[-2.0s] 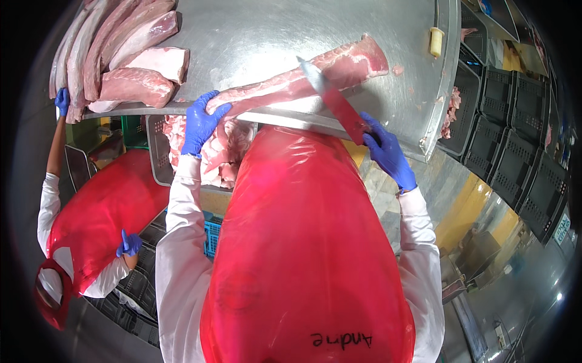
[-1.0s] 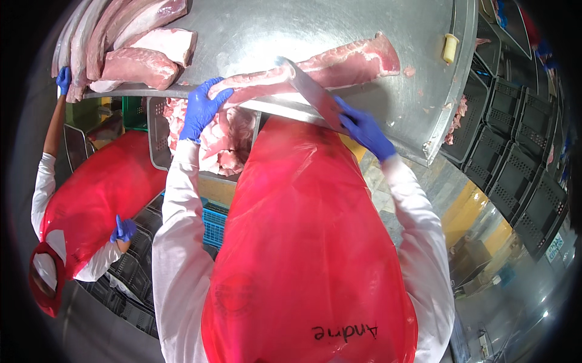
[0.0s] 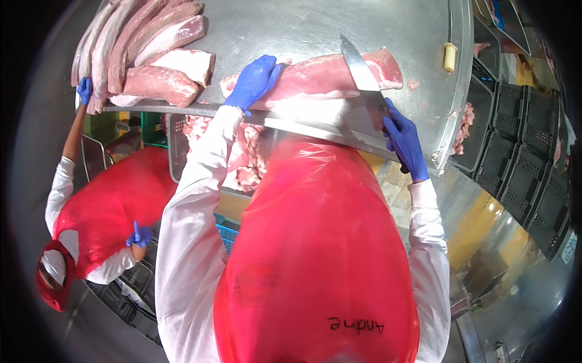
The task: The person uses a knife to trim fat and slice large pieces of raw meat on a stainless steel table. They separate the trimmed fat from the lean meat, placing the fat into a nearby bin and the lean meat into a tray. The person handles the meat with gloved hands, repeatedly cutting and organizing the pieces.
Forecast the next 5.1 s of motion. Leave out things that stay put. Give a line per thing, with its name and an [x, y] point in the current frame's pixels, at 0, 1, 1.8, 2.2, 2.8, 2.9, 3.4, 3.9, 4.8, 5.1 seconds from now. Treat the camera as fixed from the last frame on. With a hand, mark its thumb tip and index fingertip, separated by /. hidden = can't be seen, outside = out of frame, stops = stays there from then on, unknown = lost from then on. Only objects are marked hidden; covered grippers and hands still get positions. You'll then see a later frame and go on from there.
large black-handled knife: [370, 93] [298, 84] [262, 81] [256, 96] [363, 85] [355, 100] [338, 89] [412, 120] [392, 163] [385, 156]
long pork loin: [314, 78] [319, 91] [314, 81] [301, 71] [306, 77] [306, 77] [311, 76] [317, 75] [327, 108] [328, 106]
narrow strip of fatty pork trim: [280, 65] [262, 63] [233, 49] [191, 34] [240, 158] [248, 145] hidden hidden hidden hidden
left hand: [280, 66]/[278, 59] [267, 57]/[271, 56] [236, 32]/[237, 38] [167, 26]/[171, 21] [240, 155]/[231, 149] [255, 155]/[245, 147] [238, 80]/[234, 65] [304, 91]/[301, 58] [276, 101]/[295, 94] [274, 103]/[288, 94]
right hand: [385, 121]/[385, 103] [314, 87]/[308, 79] [279, 83]/[271, 75] [282, 93]/[274, 86] [387, 115]/[388, 97] [378, 124]/[378, 109] [362, 110]/[360, 104] [415, 147]/[414, 145] [399, 192]/[403, 179] [386, 186]/[392, 174]

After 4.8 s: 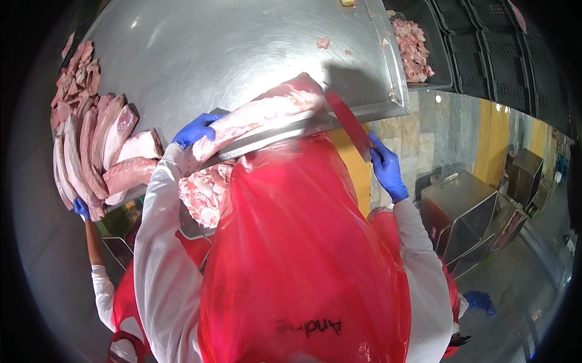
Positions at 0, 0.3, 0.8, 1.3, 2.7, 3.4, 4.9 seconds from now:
large black-handled knife: [351, 127] [341, 124] [328, 113] [327, 107] [326, 86] [315, 91] [333, 89]
long pork loin: [255, 118] [252, 116] [238, 107] [252, 109] [250, 127] [251, 126] [255, 112]
left hand: [213, 138]/[229, 120] [211, 141]/[224, 124] [209, 127]/[211, 108] [244, 135]/[223, 107] [249, 145]/[231, 122] [249, 142]/[233, 119] [271, 121]/[252, 99]
right hand: [373, 151]/[370, 136] [358, 152]/[358, 137] [344, 143]/[341, 128] [345, 146]/[342, 133] [360, 105]/[349, 85] [340, 107]/[333, 92] [356, 102]/[353, 89]

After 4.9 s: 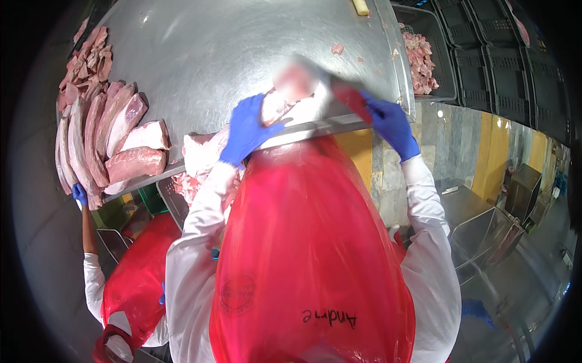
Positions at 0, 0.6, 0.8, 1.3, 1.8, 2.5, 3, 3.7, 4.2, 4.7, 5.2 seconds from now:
large black-handled knife: [346, 93] [307, 111] [291, 102] [287, 122] [248, 144] [310, 112] [311, 97] [284, 123] [289, 141] [278, 143] [275, 154]
long pork loin: [266, 113] [255, 118] [254, 113] [251, 123] [249, 125] [244, 131] [246, 130] [248, 135] [247, 138] stops
broad strip of fatty pork trim: [291, 83] [265, 99] [266, 89] [254, 94] [221, 110] [230, 202] hidden hidden hidden hidden hidden
left hand: [283, 120]/[266, 97] [282, 97]/[272, 91] [280, 90]/[270, 83] [271, 88]/[265, 81] [211, 93]/[213, 80] [227, 210]/[221, 206] [204, 179]/[199, 175] [207, 178]/[204, 172] [209, 178]/[206, 171] stops
right hand: [367, 107]/[364, 94] [323, 116]/[317, 102] [308, 107]/[300, 94] [296, 125]/[285, 112] [259, 143]/[251, 133] [330, 129]/[328, 112] [342, 99]/[329, 89] [312, 134]/[301, 119] [309, 153]/[300, 135] [299, 153]/[288, 136] [289, 158]/[282, 144]

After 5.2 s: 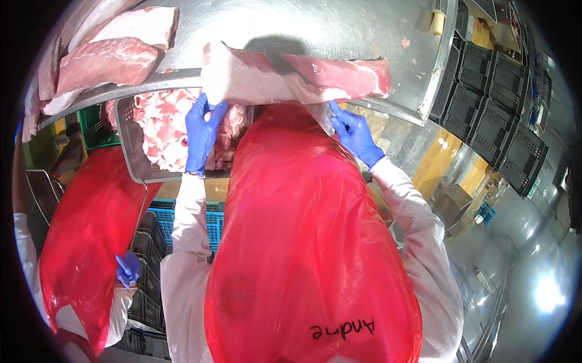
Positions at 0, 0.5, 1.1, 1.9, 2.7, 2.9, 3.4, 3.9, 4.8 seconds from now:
large black-handled knife: [314, 105] [291, 102] [299, 48] [371, 103] [296, 102] [307, 115] [294, 102] [279, 94] [250, 88]
small pork trimming: hidden hidden [318, 23] [273, 6] hidden hidden hidden hidden hidden
left hand: [224, 105]/[218, 93] [220, 107]/[215, 85] [230, 109]/[225, 100] [259, 7]/[259, 4] [208, 110]/[199, 93] [201, 115]/[196, 98] [205, 121]/[203, 109] [200, 129]/[197, 119] [188, 132]/[185, 124]
right hand: [330, 116]/[327, 99] [306, 110]/[303, 102] [322, 82]/[320, 57] [375, 122]/[367, 119] [314, 125]/[313, 105] [324, 142]/[324, 123] [310, 126]/[311, 108] [293, 115]/[292, 97] [260, 104]/[259, 87]

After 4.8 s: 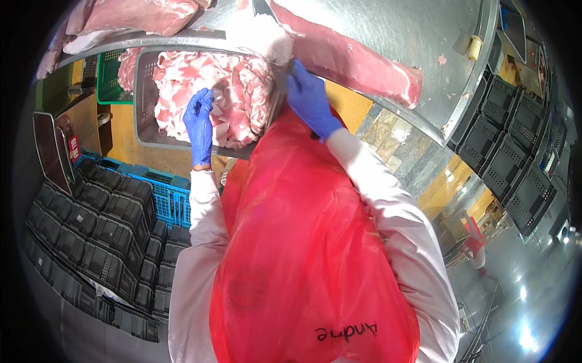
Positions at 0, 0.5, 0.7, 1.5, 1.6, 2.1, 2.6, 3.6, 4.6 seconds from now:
large black-handled knife: [284, 65] [374, 75] [359, 74] [294, 67] [293, 76] [276, 67] [256, 69] [296, 81] [257, 62]
wide flap of pork fat: [266, 40] [264, 33] [257, 29] [258, 44] [254, 43] [251, 34] [234, 45] [188, 110] hidden
left hand: [207, 98]/[206, 90] [282, 50]/[248, 40] [277, 48]/[252, 38] [261, 58]/[251, 61] [260, 56]/[249, 58] [270, 52]/[256, 54] [232, 34]/[217, 43] [193, 127]/[191, 127] [213, 124]/[213, 124]
right hand: [291, 83]/[293, 66] [383, 109]/[389, 89] [370, 105]/[374, 89] [306, 87]/[307, 63] [306, 93]/[306, 69] [281, 80]/[285, 58] [263, 85]/[268, 65] [305, 94]/[302, 75] [263, 67]/[262, 61]

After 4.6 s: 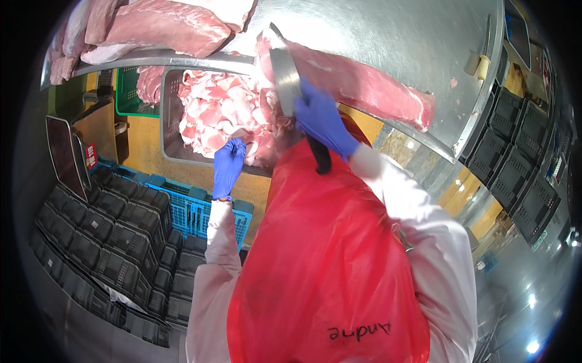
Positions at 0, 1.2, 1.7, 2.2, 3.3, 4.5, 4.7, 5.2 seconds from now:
large black-handled knife: [290, 91] [289, 120] [347, 93] [318, 53] [385, 21] [298, 51] [294, 70] [340, 69]
long pork loin: [347, 80] [347, 80] [347, 80] [347, 83] [345, 81] [351, 88] [353, 89] [351, 106]
thin strip of pork sinew: hidden hidden hidden hidden [270, 85] [273, 84] [274, 79] [281, 92]
left hand: [243, 144]/[241, 144] [222, 95]/[229, 81] [245, 98]/[241, 97] [261, 72]/[256, 75] [271, 80]/[252, 72] [266, 81]/[262, 79] [265, 76]/[259, 75] [255, 70]/[258, 76]
right hand: [296, 97]/[294, 89] [326, 141]/[303, 113] [371, 107]/[362, 89] [349, 52]/[326, 43] [408, 9]/[379, 8] [303, 31]/[282, 46] [300, 49]/[285, 58] [347, 50]/[329, 61]

